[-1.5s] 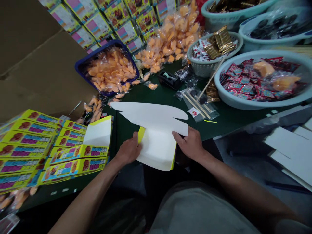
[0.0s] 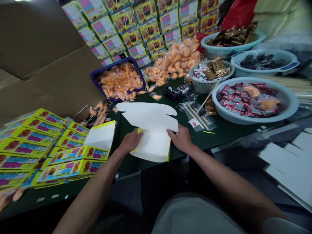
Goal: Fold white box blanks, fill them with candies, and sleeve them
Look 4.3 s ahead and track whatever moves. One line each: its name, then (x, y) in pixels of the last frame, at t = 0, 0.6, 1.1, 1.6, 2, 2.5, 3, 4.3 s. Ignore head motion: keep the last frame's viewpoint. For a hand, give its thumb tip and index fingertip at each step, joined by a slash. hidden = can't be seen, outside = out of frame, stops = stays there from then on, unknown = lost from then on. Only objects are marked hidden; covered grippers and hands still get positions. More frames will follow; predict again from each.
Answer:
yellow printed box with white interior: (153, 135) (151, 134) (152, 136) (149, 130) (136, 127) (134, 128) (138, 127) (137, 126)
wrapped wooden stick: (209, 96) (209, 96) (209, 96) (209, 96) (209, 96) (196, 84) (129, 132) (136, 137)
left hand: (141, 132)/(139, 134) (140, 127)/(138, 133) (135, 142)/(129, 149) (151, 150)/(144, 138) (155, 147)/(154, 147) (154, 144)/(154, 145) (154, 149)/(154, 149) (154, 148)/(155, 148)
right hand: (169, 129)/(169, 128) (168, 130)/(170, 128) (168, 130)/(169, 129) (165, 129)/(167, 129) (180, 123)/(181, 121) (193, 102)/(192, 100) (142, 135)/(140, 133) (145, 132)/(143, 131)

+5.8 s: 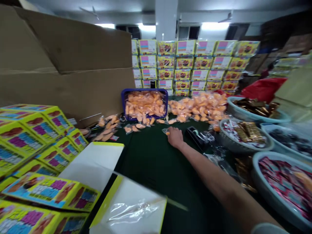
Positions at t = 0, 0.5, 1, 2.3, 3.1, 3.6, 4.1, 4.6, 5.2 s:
wrapped orange drumstick candy: hidden hidden hidden outside (143, 220) (149, 169) (156, 171) (147, 181) (147, 181)
wrapped orange drumstick candy: hidden hidden hidden (194, 197) (202, 214) (208, 226) (211, 224) (188, 209) hidden
wrapped orange drumstick candy: (167, 133) hidden hidden (193, 188) stops
right hand: (168, 134)/(168, 130) (124, 137)/(121, 136) unknown

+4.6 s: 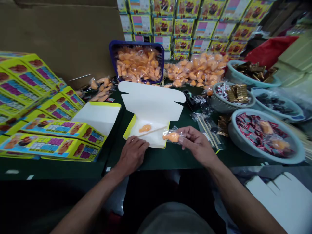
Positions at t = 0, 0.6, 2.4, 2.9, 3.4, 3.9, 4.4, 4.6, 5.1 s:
wrapped orange drumstick candy: (172, 137) hidden hidden hidden (148, 137) stops
small foil tray: hidden hidden hidden hidden hidden hidden (222, 153) (206, 156) (206, 154)
white sachet with red logo: (203, 135) (203, 135) (203, 135) (203, 135) (203, 135) (204, 132) (201, 129) (201, 147) (202, 155)
right hand: (180, 138)/(177, 133) (152, 135)/(147, 140) outside outside unknown

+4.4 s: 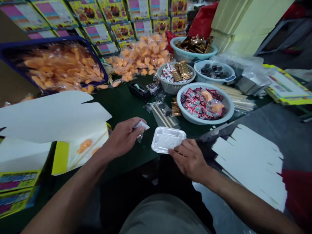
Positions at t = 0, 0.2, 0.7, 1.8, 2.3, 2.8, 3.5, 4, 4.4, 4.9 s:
wrapped orange drumstick candy: (132, 133) (132, 133) (132, 133) (132, 133) (132, 133) (132, 133) (132, 134) (141, 116) stops
small foil tray: (168, 140) (158, 148) (155, 147) (154, 144) (155, 146) (151, 146) (139, 162) (136, 137) stops
white sachet with red logo: (142, 125) (146, 144) (151, 150) hidden hidden hidden hidden hidden hidden hidden
red and grey sachet: hidden hidden hidden hidden (160, 141) (159, 151) (141, 139) stops
wrapped dark round candy: hidden hidden hidden hidden hidden hidden hidden hidden (155, 106) (144, 131)
left hand: (146, 127)/(147, 127) (147, 145)/(150, 143) (151, 153)/(155, 142) (146, 154)/(154, 149) (148, 156)/(154, 150) (149, 157)/(156, 151) (135, 176)/(142, 166) (133, 148)/(140, 140) stops
right hand: (173, 155)/(170, 152) (162, 162)/(159, 159) (159, 160)/(158, 159) (203, 97)/(203, 98) (160, 136)/(161, 135) (159, 140)/(157, 141) (134, 138)/(133, 132) (156, 113)/(156, 113) (155, 107)/(159, 102) (142, 137)/(142, 134)

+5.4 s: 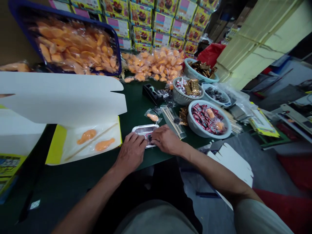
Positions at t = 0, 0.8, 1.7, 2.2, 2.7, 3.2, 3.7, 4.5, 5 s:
wrapped orange chunky candy: (219, 126) (221, 123) (164, 173) (153, 174) (150, 139) (147, 140) stops
gold foil sachet: hidden hidden hidden hidden hidden (184, 108) (184, 108) (173, 109) (155, 125)
clear bag of wooden sticks: (173, 122) (173, 122) (173, 122) (173, 122) (173, 122) (173, 122) (164, 122) (154, 129) (154, 129)
left hand: (144, 146)/(148, 143) (144, 143)/(155, 134) (162, 175)/(162, 166) (149, 174)/(143, 156) (146, 149)/(147, 133) (145, 146)/(149, 134) (146, 146)/(150, 134) (146, 147)/(150, 136) (141, 153)/(136, 137)
right hand: (151, 143)/(154, 142) (220, 123)/(222, 119) (168, 167)/(165, 160) (156, 169)/(159, 165) (146, 133)/(146, 131) (172, 123)/(170, 121) (173, 127)/(172, 120) (174, 113)/(175, 114) (160, 125)/(160, 122)

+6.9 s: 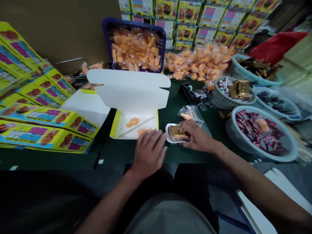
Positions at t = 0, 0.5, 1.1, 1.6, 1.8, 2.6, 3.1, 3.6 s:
yellow printed box with white interior: (135, 114) (135, 114) (135, 114) (136, 124) (137, 126) (140, 137) (144, 144) (147, 144)
small foil tray: (178, 133) (150, 129) (137, 133) (138, 133) (138, 133) hidden hidden hidden
gold foil sachet: (177, 133) (148, 126) (135, 131) (138, 130) (138, 130) hidden hidden hidden
left hand: (162, 147)/(166, 134) (141, 154)/(142, 147) (133, 153)/(125, 139) (104, 121)/(98, 120) (108, 127)/(103, 121) (123, 151)/(114, 129) (110, 147)/(120, 136) (144, 138)/(135, 121)
right hand: (183, 143)/(182, 134) (155, 139)/(154, 130) (142, 141)/(142, 128) (159, 105)/(163, 103) (158, 115)/(155, 108) (156, 148)/(154, 121) (169, 151)/(159, 126) unknown

